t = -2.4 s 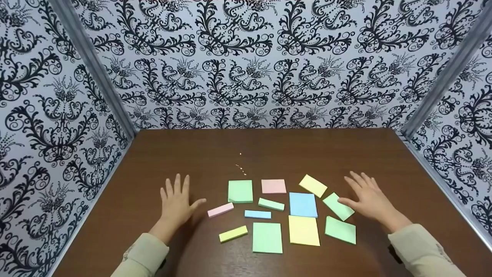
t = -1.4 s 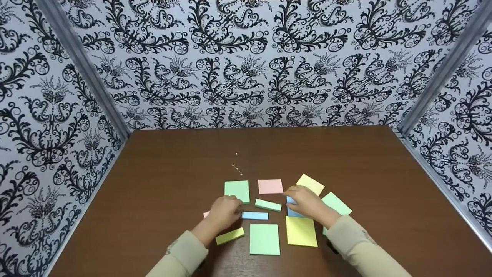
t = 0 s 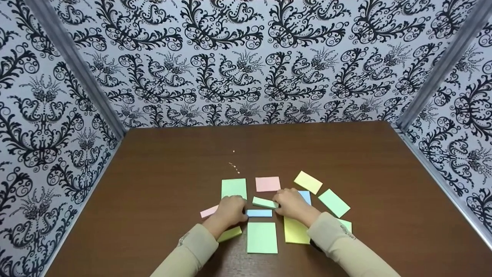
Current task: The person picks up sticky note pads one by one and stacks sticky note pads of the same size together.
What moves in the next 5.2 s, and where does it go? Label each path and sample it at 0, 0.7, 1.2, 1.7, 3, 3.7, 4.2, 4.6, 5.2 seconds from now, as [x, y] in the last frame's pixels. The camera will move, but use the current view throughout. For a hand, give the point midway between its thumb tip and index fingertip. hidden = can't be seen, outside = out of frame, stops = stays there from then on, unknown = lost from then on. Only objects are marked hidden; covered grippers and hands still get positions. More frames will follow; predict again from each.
narrow green sticky note pad: [265, 202] [265, 203] [264, 203] [258, 210] stops
right hand: [278, 211] [277, 210] [276, 209] [271, 214] stops

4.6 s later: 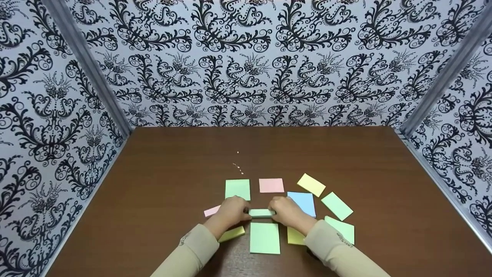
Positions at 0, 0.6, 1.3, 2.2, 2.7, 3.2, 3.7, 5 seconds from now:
left hand: [250, 219] [248, 219] [247, 218] [246, 217] [246, 218] [246, 218] [246, 217] [208, 220]

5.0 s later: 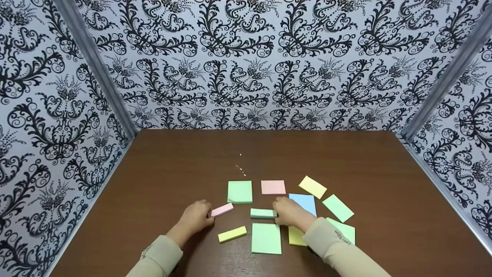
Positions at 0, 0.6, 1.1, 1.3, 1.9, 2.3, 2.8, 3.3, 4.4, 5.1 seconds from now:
narrow pink sticky note pad: [221, 210] [237, 207] [260, 210] [263, 211] stops
left hand: [210, 220] [226, 213] [248, 214] [251, 215] [252, 214] [253, 215] [252, 215] [251, 214] [225, 236] [220, 240]

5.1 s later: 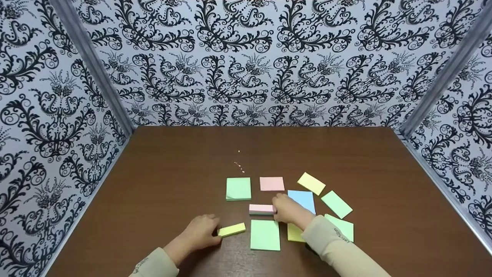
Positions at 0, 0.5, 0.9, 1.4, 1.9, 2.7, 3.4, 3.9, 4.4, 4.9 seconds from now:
narrow yellow sticky note pad: [231, 229] [232, 227] [234, 217] [246, 205] [254, 205] [262, 206] stops
left hand: [219, 237] [218, 234] [220, 222] [232, 210] [241, 208] [249, 209] [251, 210] [250, 210] [251, 210] [243, 216]

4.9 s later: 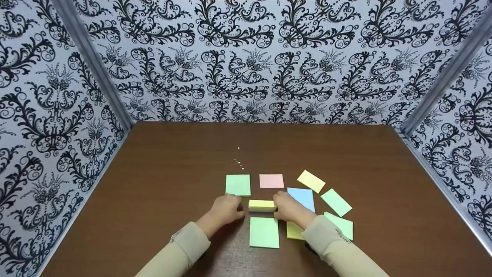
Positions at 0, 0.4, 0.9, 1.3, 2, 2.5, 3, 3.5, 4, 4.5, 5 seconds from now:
left hand: [242, 213] [241, 215] [242, 212] [243, 212] [245, 213] [245, 213] [244, 213] [243, 214] [243, 210] [242, 209] [250, 205]

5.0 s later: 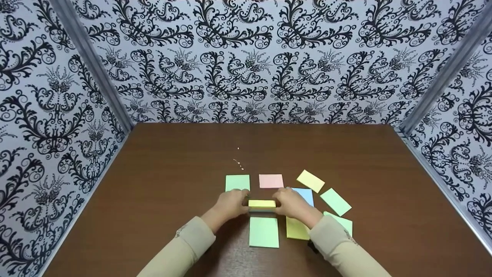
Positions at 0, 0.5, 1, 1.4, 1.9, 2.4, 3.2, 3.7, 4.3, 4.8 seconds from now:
left hand: [250, 205] [249, 209] [250, 209] [240, 214] [251, 232] [255, 238] stops
right hand: [277, 209] [278, 211] [279, 210] [284, 199] [307, 219] [309, 229] [307, 232] [307, 232] [292, 218] [293, 218]

